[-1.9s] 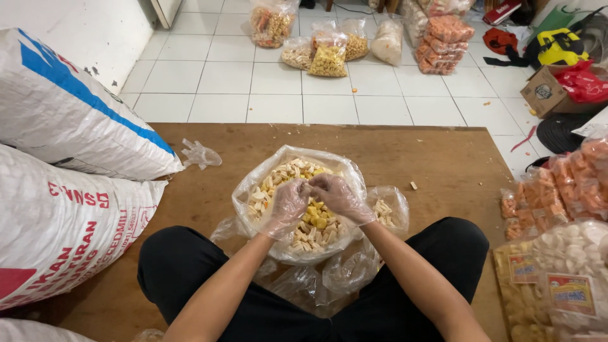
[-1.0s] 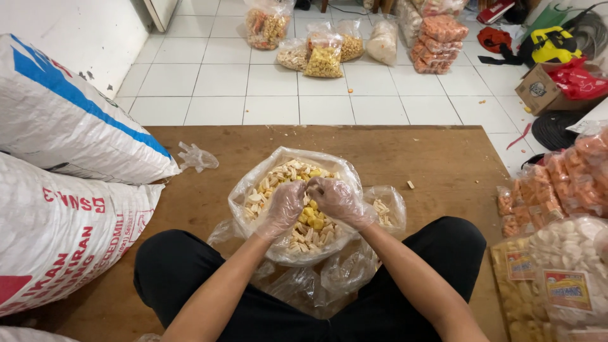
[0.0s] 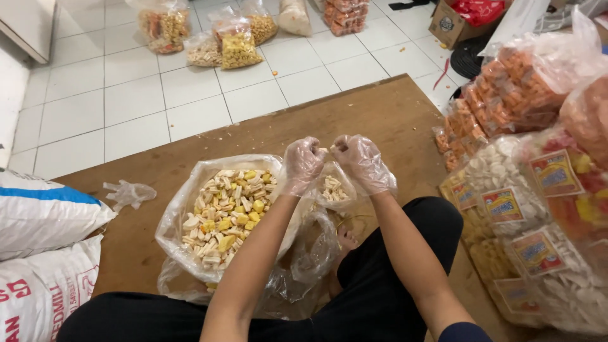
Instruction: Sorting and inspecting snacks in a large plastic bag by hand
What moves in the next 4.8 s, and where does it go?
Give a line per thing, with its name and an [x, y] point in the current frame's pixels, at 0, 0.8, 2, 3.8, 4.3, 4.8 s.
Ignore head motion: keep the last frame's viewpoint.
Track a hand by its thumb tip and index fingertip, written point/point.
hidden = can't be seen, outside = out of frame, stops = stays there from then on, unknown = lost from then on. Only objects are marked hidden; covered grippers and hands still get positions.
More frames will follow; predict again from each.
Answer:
handful of pale snack pieces: hidden hidden hidden hidden [250, 186] [306, 159]
left hand: [320, 152]/[319, 148] [252, 218]/[245, 210] [242, 231]/[239, 233] [216, 210]/[215, 204] [224, 207]/[219, 203] [278, 171]/[274, 170]
right hand: [328, 153]/[333, 150] [257, 199]/[255, 192] [246, 225]/[248, 226] [248, 200]/[246, 203] [250, 198]/[245, 191] [299, 168]/[299, 157]

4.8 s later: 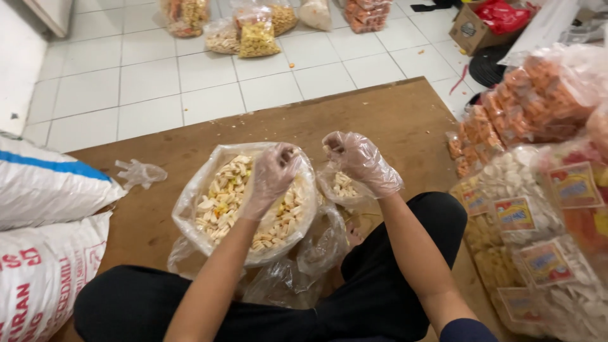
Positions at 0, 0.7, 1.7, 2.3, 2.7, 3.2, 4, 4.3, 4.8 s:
left hand: [300, 158]/[296, 157] [335, 138]/[338, 134] [228, 214]/[226, 214] [232, 198]/[232, 205] [236, 197]/[235, 203] [235, 200]/[233, 204] [232, 195]/[231, 203] [229, 195]/[231, 205] [234, 190]/[231, 192]
right hand: [322, 156]/[322, 145] [361, 135]/[364, 126] [258, 193]/[254, 188] [249, 185]/[229, 177] [242, 190]/[240, 190] [245, 188]/[251, 190] [249, 182]/[256, 183] [246, 191]/[256, 188] [247, 182]/[248, 184]

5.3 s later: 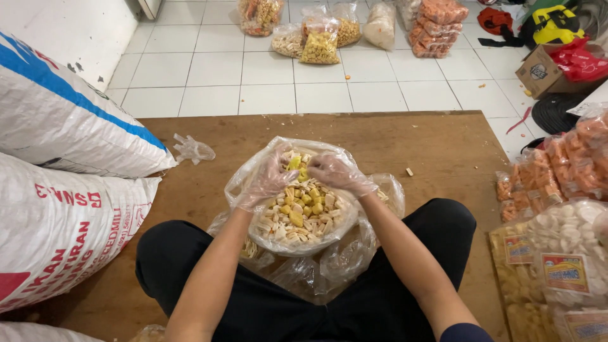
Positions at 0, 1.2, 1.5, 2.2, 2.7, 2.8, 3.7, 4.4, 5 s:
bright yellow snack piece: [297, 166] [301, 188] stops
handful of pale snack pieces: hidden hidden [321, 165] [318, 160] [353, 152] [372, 151] hidden hidden hidden
left hand: [299, 175]/[296, 157] [283, 184]/[282, 182] [294, 170]/[290, 169] [295, 161]/[298, 166] [325, 157]/[325, 156] [350, 152]/[349, 147] [384, 146]/[388, 140] [284, 187]/[281, 181] [281, 187]/[278, 191]
right hand: [301, 174]/[309, 177] [316, 173]/[312, 168] [317, 171]/[316, 167] [319, 161]/[313, 162] [349, 157]/[347, 146] [366, 157]/[367, 144] [410, 155]/[413, 148] [311, 179]/[307, 168] [306, 176]/[312, 174]

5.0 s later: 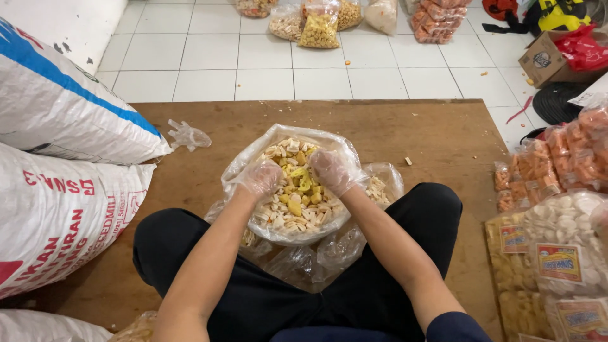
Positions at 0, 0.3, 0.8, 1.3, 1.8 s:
left hand: [282, 178]/[279, 183] [283, 178]/[280, 188] [285, 176]/[283, 186] [306, 160]/[304, 153] [313, 162]/[316, 160]
right hand: [307, 167]/[313, 164] [305, 171]/[310, 174] [313, 176]/[315, 172] [298, 158]/[299, 156] [323, 154]/[316, 151]

